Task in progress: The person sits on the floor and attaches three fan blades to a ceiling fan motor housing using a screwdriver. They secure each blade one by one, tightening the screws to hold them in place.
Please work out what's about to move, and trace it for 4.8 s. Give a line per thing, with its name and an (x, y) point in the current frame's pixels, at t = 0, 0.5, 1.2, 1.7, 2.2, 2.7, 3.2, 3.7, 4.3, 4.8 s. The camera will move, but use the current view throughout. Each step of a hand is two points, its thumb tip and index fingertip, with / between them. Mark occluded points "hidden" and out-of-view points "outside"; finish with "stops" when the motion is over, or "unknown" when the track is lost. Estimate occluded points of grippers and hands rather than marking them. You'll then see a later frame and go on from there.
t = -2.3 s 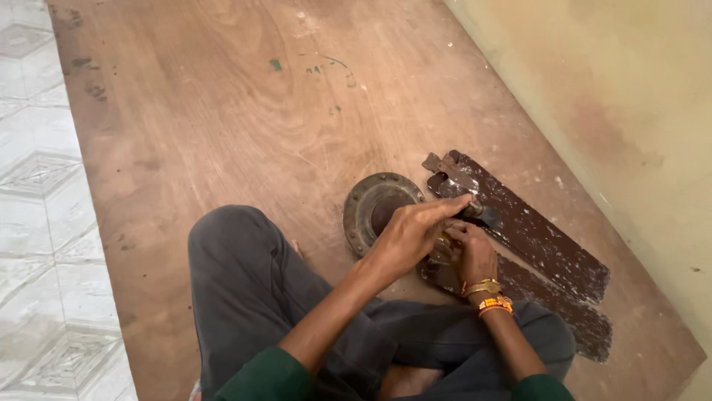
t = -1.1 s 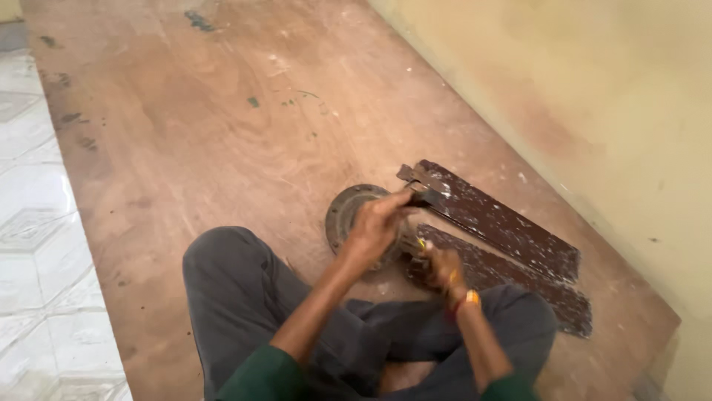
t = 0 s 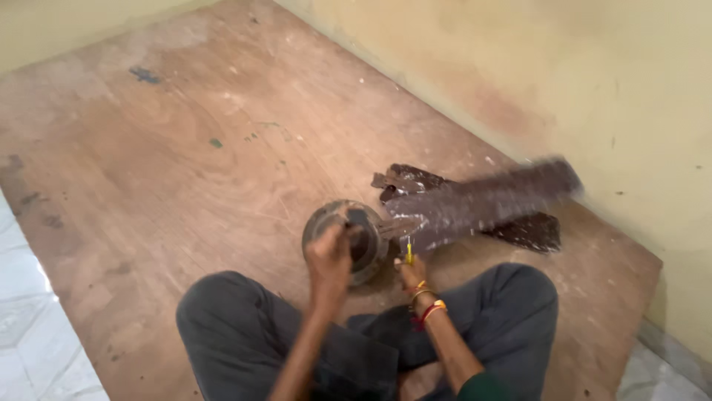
ceiling fan motor with downrod and one blade: (348, 239) (356, 241) (369, 245) (361, 251) (352, 241) (342, 232) (337, 228) stops
yellow screwdriver: (408, 253) (397, 271) (397, 272) (401, 276) (412, 264) (408, 243) (406, 239) (407, 238) (405, 236) (398, 236)
left hand: (348, 230)/(347, 205) (368, 219)/(364, 193) (378, 219)/(368, 196) (367, 222)/(363, 194) (347, 207)/(333, 179) (363, 216)/(353, 184) stops
right hand: (397, 260)/(402, 266) (387, 265)/(381, 284) (377, 276)/(389, 289) (379, 279)/(397, 290) (417, 265)/(418, 264) (418, 237)/(420, 228) (414, 235)/(418, 225) (417, 236)/(420, 226) (414, 237)/(413, 226) (404, 238)/(405, 223)

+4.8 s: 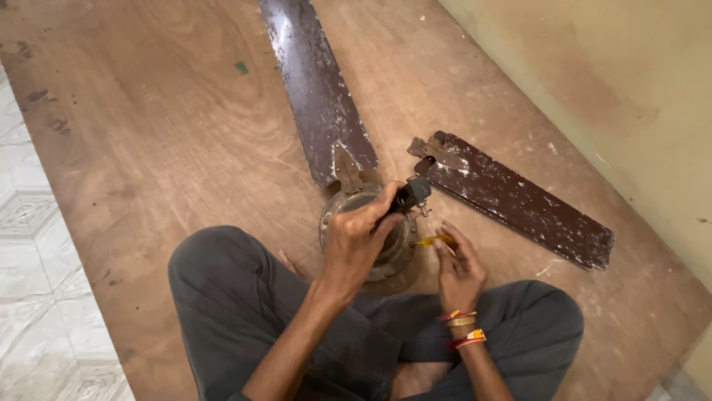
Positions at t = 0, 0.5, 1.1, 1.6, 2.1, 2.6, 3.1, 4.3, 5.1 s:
ceiling fan motor with downrod and one blade: (366, 229) (363, 231) (357, 236) (344, 237) (336, 236) (345, 239) (353, 239) stops
yellow screwdriver: (434, 239) (422, 240) (416, 236) (419, 238) (421, 240) (423, 242) (419, 245) (412, 235) (432, 231)
right hand: (440, 244)/(445, 226) (432, 236)/(435, 224) (419, 237)/(430, 238) (418, 241)/(427, 242) (415, 252)/(418, 249) (424, 244)/(423, 233) (428, 248)/(421, 242) (427, 256)/(412, 235) (430, 236)/(430, 227)

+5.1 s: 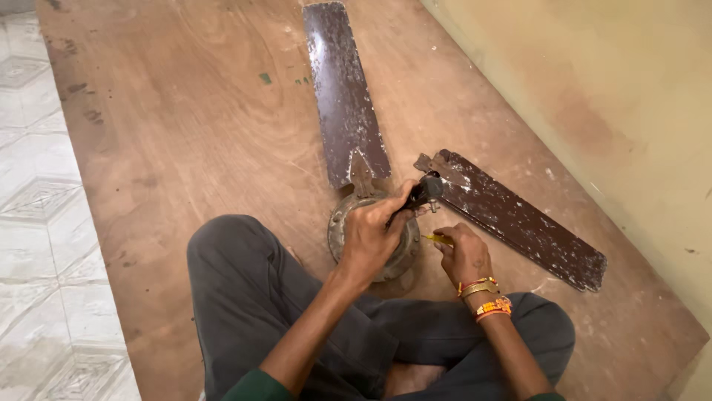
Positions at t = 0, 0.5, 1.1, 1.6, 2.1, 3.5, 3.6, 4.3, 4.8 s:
ceiling fan motor with downrod and one blade: (373, 234) (374, 232) (370, 231) (365, 227) (365, 231) (371, 234) (373, 234) (384, 237) (388, 238)
yellow screwdriver: (438, 238) (432, 239) hidden hidden hidden (440, 249) (433, 246) (422, 251) (422, 252)
right hand: (436, 242)/(436, 234) (431, 239)/(435, 237) (427, 234)/(438, 234) (427, 235)/(418, 228) (433, 246)/(421, 240) (420, 248)/(425, 250) (417, 246)/(423, 247) (414, 249)/(416, 244) (413, 249)/(413, 243)

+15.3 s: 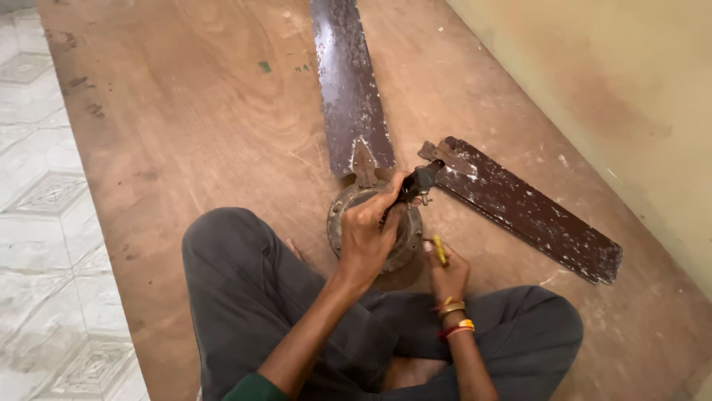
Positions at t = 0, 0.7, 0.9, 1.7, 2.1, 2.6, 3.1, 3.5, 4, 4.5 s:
yellow screwdriver: (439, 250) (415, 240) (415, 238) (440, 249) (433, 245) (436, 249) (451, 260) (441, 263) (422, 270) (438, 273)
left hand: (400, 204)/(398, 174) (401, 207)/(398, 176) (401, 206)/(398, 181) (399, 205)/(399, 175) (402, 207)/(401, 175) (404, 206)/(402, 171) (399, 192)/(384, 141) (393, 221)/(361, 173) (406, 280)/(409, 265) (401, 278)/(408, 261)
right hand: (429, 244)/(429, 239) (414, 246)/(416, 230) (414, 244)/(416, 228) (428, 244)/(436, 255) (414, 242)/(430, 259) (425, 247)/(428, 265) (439, 260)/(436, 268) (431, 265)/(434, 282) (420, 279)/(414, 285) (423, 273)/(414, 269)

